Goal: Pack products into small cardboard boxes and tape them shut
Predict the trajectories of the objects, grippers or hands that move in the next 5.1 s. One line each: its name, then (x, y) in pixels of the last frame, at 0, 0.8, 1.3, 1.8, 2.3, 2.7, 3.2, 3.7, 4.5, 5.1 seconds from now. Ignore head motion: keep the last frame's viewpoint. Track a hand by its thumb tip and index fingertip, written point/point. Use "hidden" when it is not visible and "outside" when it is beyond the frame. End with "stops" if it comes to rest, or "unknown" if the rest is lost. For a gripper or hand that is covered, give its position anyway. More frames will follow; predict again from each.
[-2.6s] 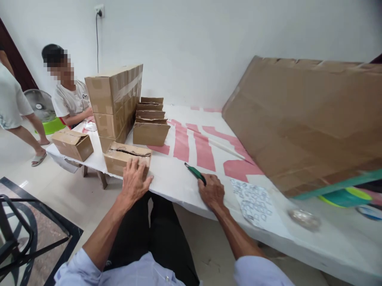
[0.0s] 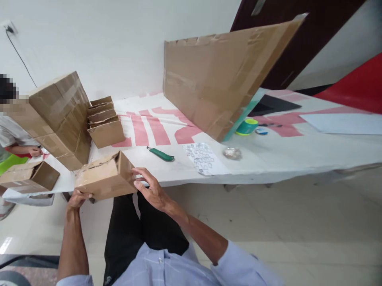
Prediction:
green utility knife: (161, 154) (161, 154) (156, 156) (159, 156) (142, 152) (119, 170) (132, 167) (160, 154) (149, 168) (149, 168)
small taped cardboard box: (106, 177) (124, 177) (126, 178) (127, 179) (127, 180) (127, 184) (126, 183) (125, 179) (126, 182) (127, 182)
left hand: (94, 194)/(93, 176) (105, 194)/(95, 183) (104, 188)/(101, 182) (108, 194)/(105, 182) (110, 194)/(104, 183) (111, 196)/(104, 185) (110, 197)/(102, 180) (109, 191)/(100, 169) (112, 199)/(101, 167) (113, 203)/(100, 168)
right hand: (136, 181)/(131, 171) (142, 171)/(142, 165) (153, 162)/(152, 158) (161, 162)/(160, 159) (139, 156)/(140, 157) (114, 174)/(120, 173) (128, 169)/(135, 167) (157, 154)/(159, 154) (137, 199)/(135, 199) (129, 184)/(124, 176)

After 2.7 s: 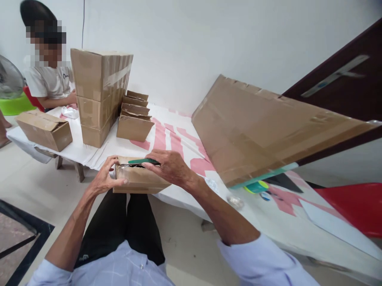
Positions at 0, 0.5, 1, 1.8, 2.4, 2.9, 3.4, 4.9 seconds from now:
green utility knife: (143, 161) (153, 164) (178, 166) (181, 173) stops
small taped cardboard box: (140, 176) (140, 175) (141, 172) (142, 174) (143, 175) (142, 177) (144, 171) (155, 166)
green can: hidden hidden hidden (142, 172) (136, 172) (134, 174) (149, 149) (155, 122)
left hand: (126, 181)/(122, 167) (124, 180)/(121, 161) (126, 175)/(122, 151) (128, 183)/(124, 149) (128, 187)/(123, 150) (122, 192)/(116, 151) (127, 176)/(125, 145) (149, 146)/(135, 112)
right hand: (142, 162)/(144, 164) (152, 164)/(158, 166) (178, 165)/(176, 165) (151, 194)/(148, 194) (140, 178)/(137, 169) (138, 181)/(133, 168) (151, 162)/(149, 137) (184, 135)/(162, 113)

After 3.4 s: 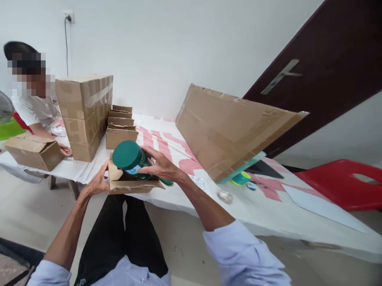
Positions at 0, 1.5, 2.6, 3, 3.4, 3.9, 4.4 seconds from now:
small taped cardboard box: (134, 180) (136, 174) (136, 174) (136, 174) (136, 174) (136, 174) (138, 170)
green can: (133, 160) (131, 136) (127, 137) (126, 127) (127, 128) (125, 144) (113, 119)
left hand: (119, 187)/(114, 157) (129, 157)/(115, 129) (121, 157)/(120, 127) (120, 135)/(98, 113) (124, 123)/(113, 110) (125, 139)/(123, 138) (119, 130)/(108, 112)
right hand: (136, 172)/(133, 149) (152, 145)/(136, 128) (144, 131)/(145, 117) (147, 134)/(139, 125) (133, 138)/(132, 126) (128, 144)/(126, 145) (130, 161)/(130, 145)

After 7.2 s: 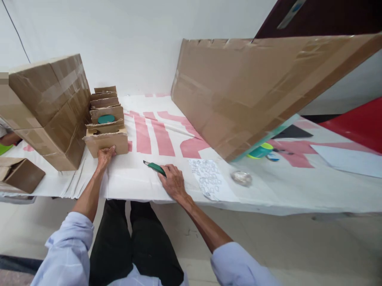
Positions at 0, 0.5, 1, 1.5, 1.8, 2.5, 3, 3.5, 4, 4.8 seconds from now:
green utility knife: (155, 167) (156, 167) (156, 168) (158, 171) (158, 172) (158, 172) (158, 172) (164, 192) (164, 192) hidden
small taped cardboard box: (107, 141) (107, 132) (107, 141) stops
small taped cardboard box: (18, 176) (18, 176) (18, 176) (18, 176) (18, 176) (60, 180) (84, 178) (123, 185) (128, 183) (137, 185)
left hand: (115, 146)/(114, 153) (115, 139)/(114, 139) (116, 163)/(114, 161) (85, 193)/(85, 187) (68, 208)/(66, 205) (63, 203)/(48, 194) (51, 186)/(39, 179) (96, 208)/(86, 193) (100, 214)/(95, 187) (113, 233)/(102, 192)
right hand: (160, 173)/(159, 168) (161, 172)/(160, 167) (162, 173)/(160, 168) (163, 175)/(163, 171) (163, 175)/(163, 171) (163, 174)/(163, 170) (163, 174)/(163, 168) (142, 176)/(136, 171) (144, 167)/(137, 170) (154, 165)/(151, 168)

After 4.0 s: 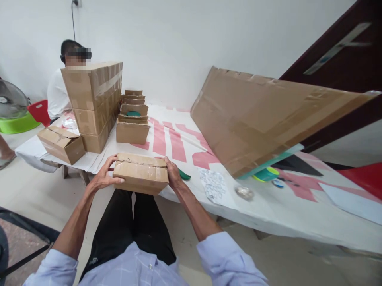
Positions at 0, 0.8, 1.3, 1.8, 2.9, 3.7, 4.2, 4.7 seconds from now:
green utility knife: (183, 175) hidden hidden hidden (137, 164) (174, 165) (161, 158) (164, 156)
small taped cardboard box: (140, 173) (148, 176) (149, 177) (146, 176) (142, 178) (132, 170) stops
left hand: (124, 181)/(121, 162) (135, 193)/(130, 164) (136, 200)/(135, 163) (131, 191)/(127, 166) (126, 190)/(122, 167) (116, 184)/(112, 162) (118, 185)/(114, 162) (117, 185)/(114, 159)
right hand: (164, 156)/(155, 160) (172, 157)/(167, 162) (172, 160)/(166, 164) (169, 161)/(165, 166) (138, 165)/(139, 164) (174, 165)/(174, 165) (159, 159)/(156, 158) (161, 156)/(164, 157)

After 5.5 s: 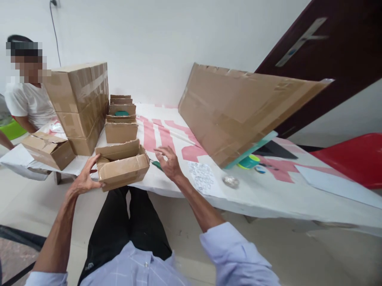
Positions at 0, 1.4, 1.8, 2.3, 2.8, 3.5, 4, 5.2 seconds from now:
small taped cardboard box: (122, 166) (124, 168) (126, 167) (133, 167) stops
yellow snack box: hidden (123, 170) (125, 165) (137, 146) (133, 139) (123, 133) (121, 128) (118, 132)
left hand: (105, 184)/(101, 155) (108, 183)/(102, 154) (110, 178)/(106, 151) (115, 172)/(112, 146) (119, 147)/(116, 131) (105, 141)/(102, 134) (109, 141)/(103, 136) (112, 145)/(108, 141)
right hand: (156, 153)/(152, 151) (131, 171)/(126, 165) (131, 168)/(127, 166) (150, 135)/(143, 132) (153, 122)/(144, 126) (145, 125)/(138, 120) (130, 132)/(133, 119) (125, 133)/(125, 121)

